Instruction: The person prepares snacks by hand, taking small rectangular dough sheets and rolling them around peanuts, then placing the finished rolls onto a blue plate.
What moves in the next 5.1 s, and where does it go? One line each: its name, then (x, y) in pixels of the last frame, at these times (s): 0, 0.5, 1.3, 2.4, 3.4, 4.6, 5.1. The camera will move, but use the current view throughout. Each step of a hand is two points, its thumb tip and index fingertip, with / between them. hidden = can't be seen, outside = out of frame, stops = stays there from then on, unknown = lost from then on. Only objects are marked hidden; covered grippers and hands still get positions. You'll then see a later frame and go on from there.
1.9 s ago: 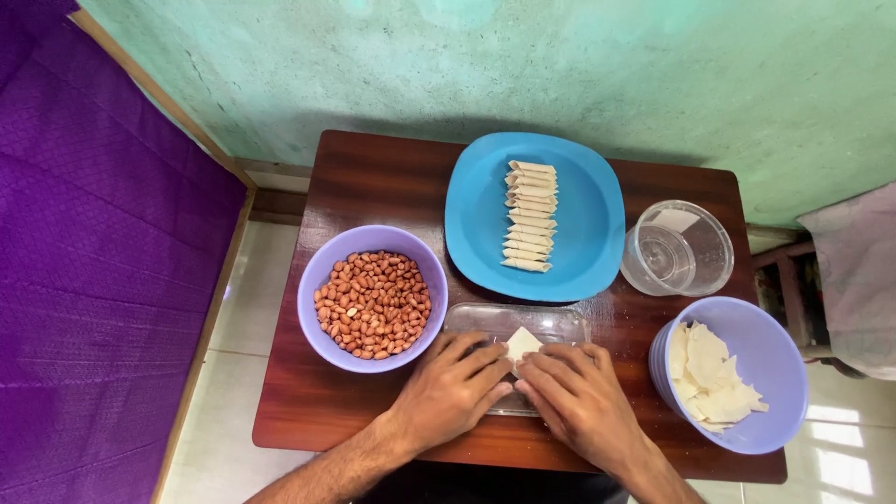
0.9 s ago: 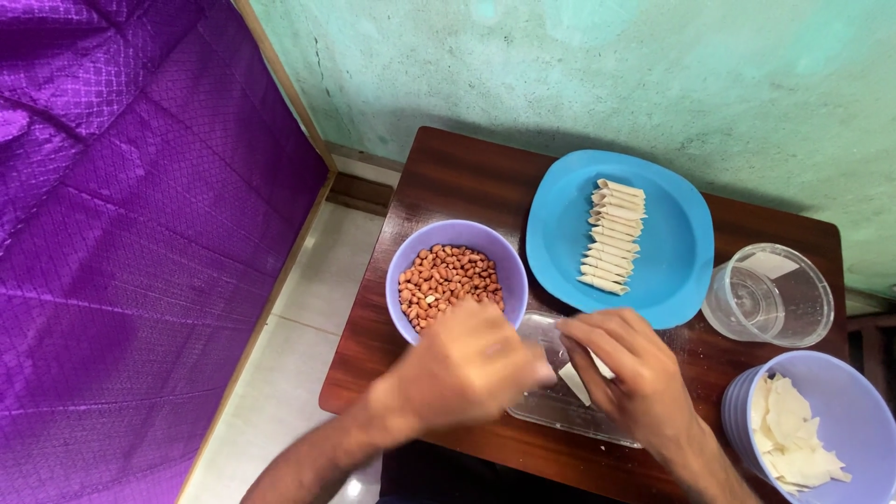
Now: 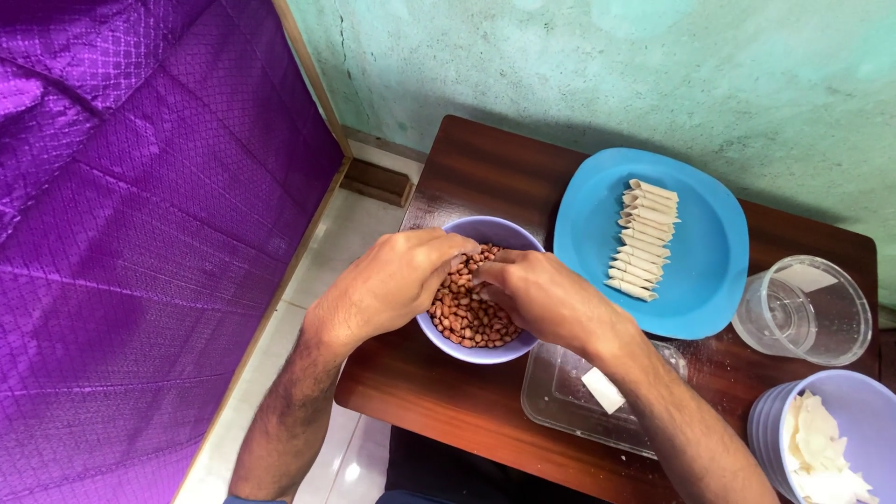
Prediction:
small white dough sheet: (603, 389) (603, 389) (603, 389) (603, 389) (603, 389) (603, 389) (625, 384)
left hand: (452, 253)/(474, 250) (437, 267)/(451, 259) (435, 272)/(447, 255) (455, 277)/(459, 263) (461, 285)/(458, 278) (570, 351)/(570, 366) (612, 420)/(613, 399)
right hand: (490, 293)/(478, 286) (504, 295)/(482, 286) (442, 307)/(458, 296) (513, 314)/(521, 309) (522, 290)/(519, 293) (605, 324)/(600, 312) (633, 420)/(635, 400)

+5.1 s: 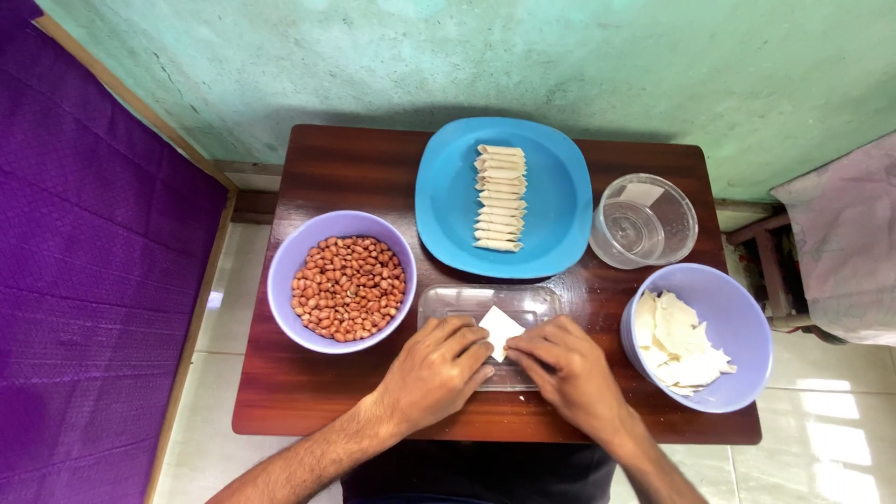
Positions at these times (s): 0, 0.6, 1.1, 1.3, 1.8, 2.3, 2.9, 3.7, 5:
left hand: (492, 366)/(487, 347) (493, 356)/(492, 345) (492, 357)/(492, 349) (490, 355)/(493, 348) (490, 352)/(493, 349) (491, 356)/(493, 353) (491, 354)/(491, 348) stops

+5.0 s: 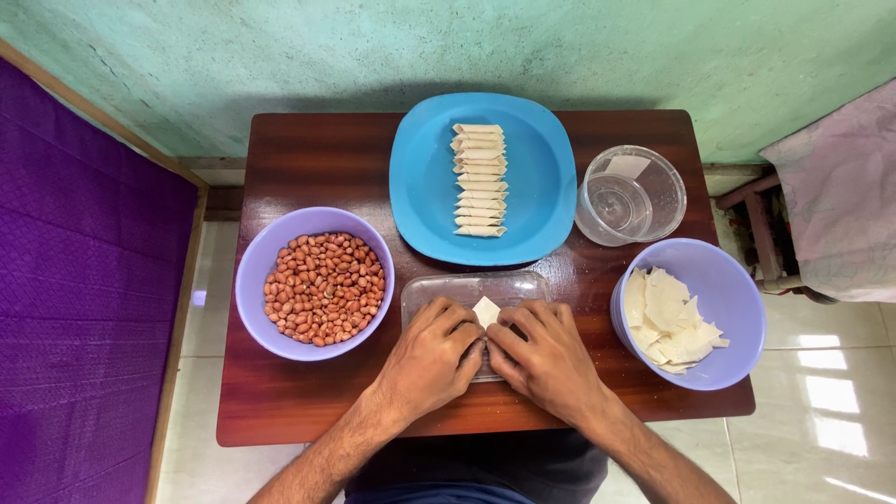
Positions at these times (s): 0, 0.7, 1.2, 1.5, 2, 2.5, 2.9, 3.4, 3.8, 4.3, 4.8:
left hand: (480, 338)/(479, 336) (480, 337)/(477, 332) (479, 335)/(475, 329) (478, 332)/(473, 330) (479, 331)/(476, 326) (478, 328)/(475, 320) (480, 322)/(474, 317) (476, 323)/(474, 322) (477, 318)/(473, 320) (477, 315)/(470, 319) (478, 311)/(467, 316)
right hand: (490, 341)/(490, 331) (490, 340)/(492, 330) (489, 338)/(490, 325) (490, 336)/(490, 329) (489, 332)/(489, 322) (489, 331)/(489, 319) (491, 329)/(489, 318) (491, 325)/(487, 315) (491, 321)/(488, 315) (491, 315)/(487, 307) (491, 312)/(487, 304)

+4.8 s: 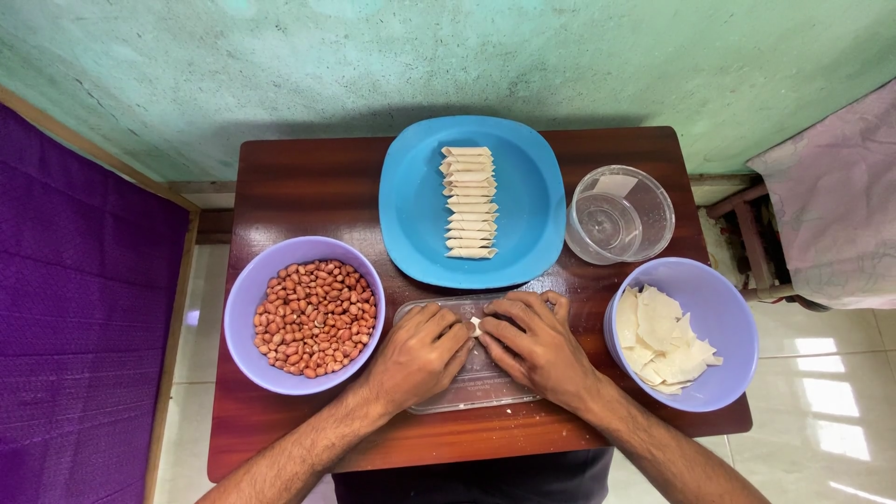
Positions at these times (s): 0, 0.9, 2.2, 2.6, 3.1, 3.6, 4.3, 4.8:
small white dough sheet: (476, 326) (476, 325) (484, 318) (465, 309) (464, 305) (474, 320) stops
left hand: (471, 337)/(460, 342) (471, 331)/(458, 337) (483, 332)/(489, 314) (469, 322)/(482, 306) (466, 316)/(478, 305) (474, 326)/(483, 312) stops
right hand: (484, 337)/(480, 329) (485, 333)/(480, 324) (489, 322)/(498, 315) (477, 314)/(481, 307) (477, 331)/(481, 334) (585, 251)/(594, 229) (616, 223)/(615, 246) (515, 345)/(504, 328)

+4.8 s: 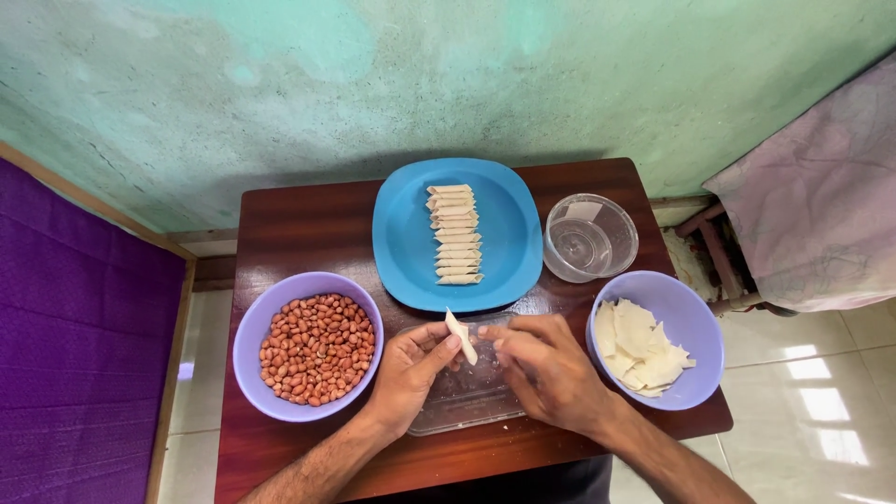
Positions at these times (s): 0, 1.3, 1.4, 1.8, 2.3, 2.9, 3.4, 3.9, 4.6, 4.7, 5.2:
right hand: (504, 356)/(492, 340) (491, 335)/(472, 321) (485, 338)/(469, 322) (486, 341)/(462, 322) (487, 324)/(463, 321) (484, 326)/(463, 320) (491, 326)/(462, 321) (486, 327)/(465, 317) (491, 323)/(468, 320) (492, 324)/(462, 320) (464, 346)/(458, 321)

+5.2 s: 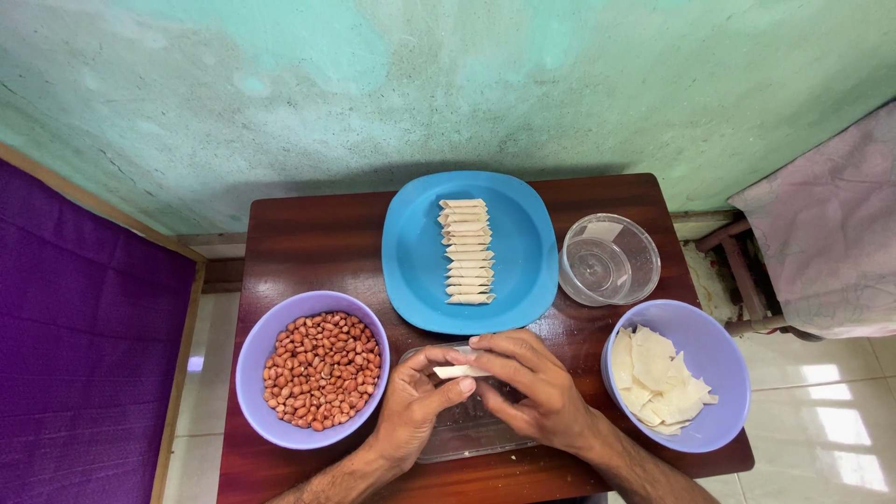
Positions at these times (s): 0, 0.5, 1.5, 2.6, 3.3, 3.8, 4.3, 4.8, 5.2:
small white dough sheet: (462, 371) (454, 374) (474, 376) (483, 375) (465, 363) (460, 352) (465, 360) (470, 364) (472, 367)
left hand: (472, 382)/(465, 364) (475, 386)/(468, 371) (474, 388)/(470, 373) (480, 392)/(482, 372) (471, 378)/(469, 351) (461, 365)/(463, 347) (468, 372)/(467, 358) stops
right hand: (474, 379)/(468, 356) (482, 375)/(465, 367) (478, 382)/(480, 360) (491, 378)/(487, 357) (486, 367)/(482, 353) (446, 448)/(453, 432) (458, 438)/(452, 434) (500, 360)/(490, 349) (491, 371)/(488, 361)

